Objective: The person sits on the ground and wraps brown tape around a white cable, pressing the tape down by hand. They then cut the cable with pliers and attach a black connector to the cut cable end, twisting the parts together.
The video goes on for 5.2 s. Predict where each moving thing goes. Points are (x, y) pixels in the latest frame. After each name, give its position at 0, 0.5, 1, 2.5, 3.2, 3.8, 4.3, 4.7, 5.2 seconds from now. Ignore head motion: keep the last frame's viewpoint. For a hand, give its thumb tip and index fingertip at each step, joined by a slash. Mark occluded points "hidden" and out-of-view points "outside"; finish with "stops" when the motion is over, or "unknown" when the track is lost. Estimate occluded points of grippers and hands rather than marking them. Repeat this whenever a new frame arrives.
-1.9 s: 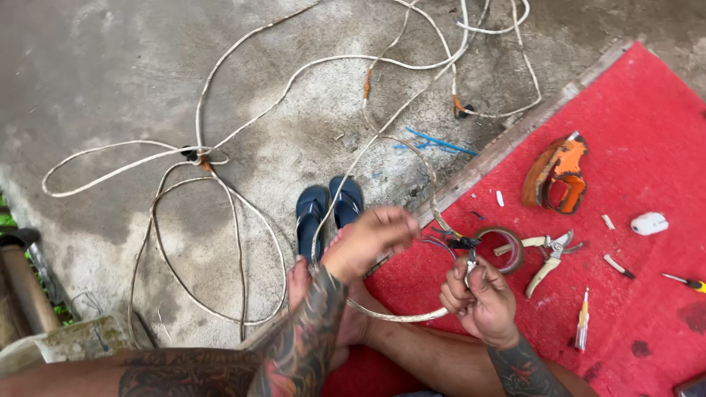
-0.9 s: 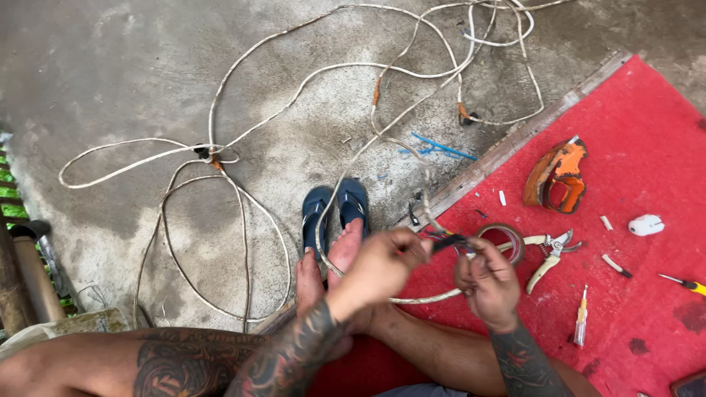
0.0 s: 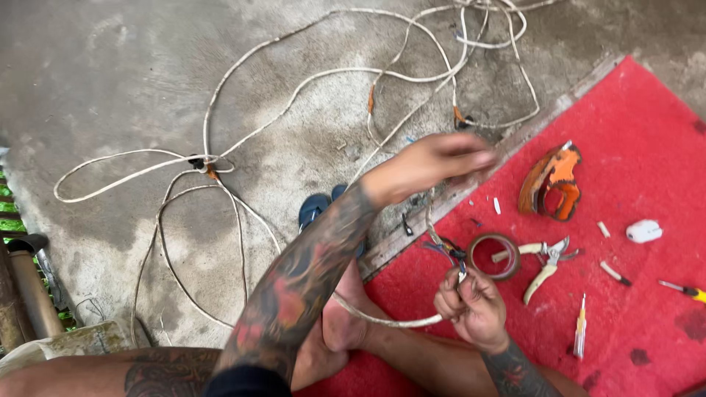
white electrical cable: (435, 320) (437, 321) (444, 314) (439, 327) (452, 317) (465, 309) (422, 317) (403, 332) (401, 335)
strip of black electrical tape: (457, 255) (466, 252) (455, 252) (470, 254) (489, 253) (464, 265) (433, 236) (467, 272) (462, 267)
left hand: (477, 181)/(482, 189) (454, 263)/(469, 254) (442, 255)/(439, 260) (460, 281)/(473, 257) (481, 253)/(480, 232) (416, 287)/(412, 290) (409, 173)/(416, 191) (518, 243)/(504, 237) (527, 213)/(530, 215)
right hand: (470, 284)/(450, 291) (482, 279)/(460, 288) (477, 262)/(463, 278) (482, 283)/(477, 305) (499, 270)/(492, 290) (525, 263)/(516, 285) (455, 292)/(459, 310) (425, 324)/(433, 342) (421, 330)/(432, 348)

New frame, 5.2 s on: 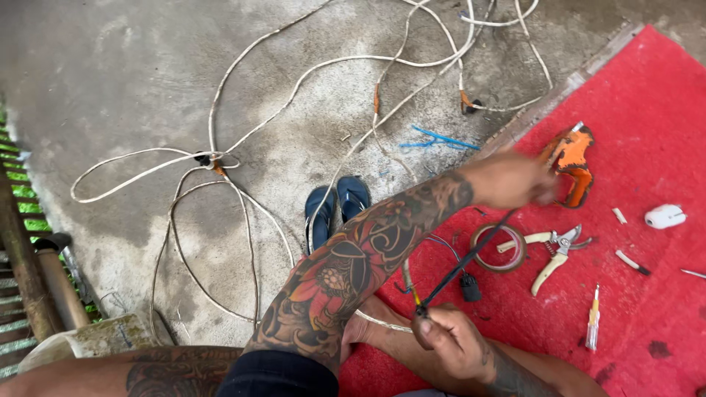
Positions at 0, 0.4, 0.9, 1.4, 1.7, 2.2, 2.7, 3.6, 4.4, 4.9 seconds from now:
white electrical cable: (404, 329) (389, 331) (409, 339) (421, 345) (450, 344) (445, 336) (447, 267) (410, 288) (429, 274) (414, 305)
strip of black electrical tape: (466, 259) (482, 294) (457, 272) (490, 274) (493, 282) (482, 254) stops
left hand: (536, 201)/(539, 202) (588, 246)/(593, 251) (461, 260)/(466, 262) (491, 271)/(499, 271) (499, 281)/(505, 278) (440, 272)/(426, 280) (466, 306)/(480, 300) (426, 323)/(433, 333) (435, 306)/(446, 310) (418, 332)/(429, 338)
right hand: (424, 324)/(437, 342) (412, 342)/(420, 358) (448, 302)/(445, 323) (448, 314)/(444, 337) (464, 329)/(456, 336) (462, 321)/(468, 312) (478, 283)/(490, 294) (439, 307)/(428, 301) (450, 287)/(452, 301) (507, 232)/(503, 239)

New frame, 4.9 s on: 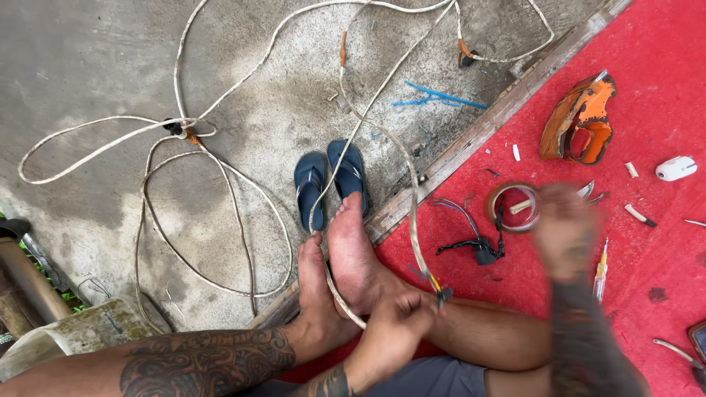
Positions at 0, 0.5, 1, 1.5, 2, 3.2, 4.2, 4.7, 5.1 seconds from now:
white electrical cable: (426, 271) (430, 239) (437, 235) (433, 231) (429, 224) (426, 197) (445, 212) (435, 198) (440, 200)
left hand: (433, 297)/(443, 302) (444, 272)/(446, 258) (451, 276)/(450, 244) (446, 266)/(445, 234) (442, 260)/(442, 234) (443, 231)/(438, 207) (459, 243)/(456, 223) (453, 234)/(453, 213) (455, 234)/(455, 215)
right hand: (522, 193)/(515, 199) (477, 242)/(483, 244) (456, 270)/(461, 281) (461, 264)/(462, 252) (466, 251)/(466, 245) (460, 234)/(482, 222) (476, 230)/(491, 218) (473, 246)/(481, 228) (472, 256)/(471, 237)

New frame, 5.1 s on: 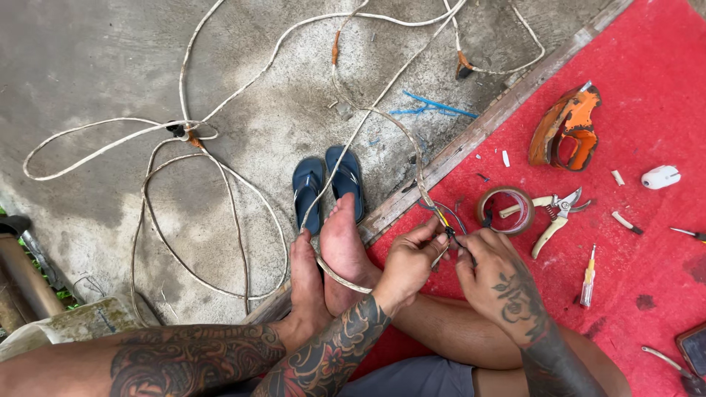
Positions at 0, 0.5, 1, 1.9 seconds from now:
white electrical cable: (431, 204) (435, 210) (427, 202) (423, 191)
left hand: (446, 238)/(447, 220) (448, 243)/(448, 223) (438, 232)/(436, 211) (435, 216)/(434, 215)
right hand: (461, 258)/(460, 240) (448, 261)/(462, 244) (504, 239)/(496, 239) (422, 255)/(424, 237)

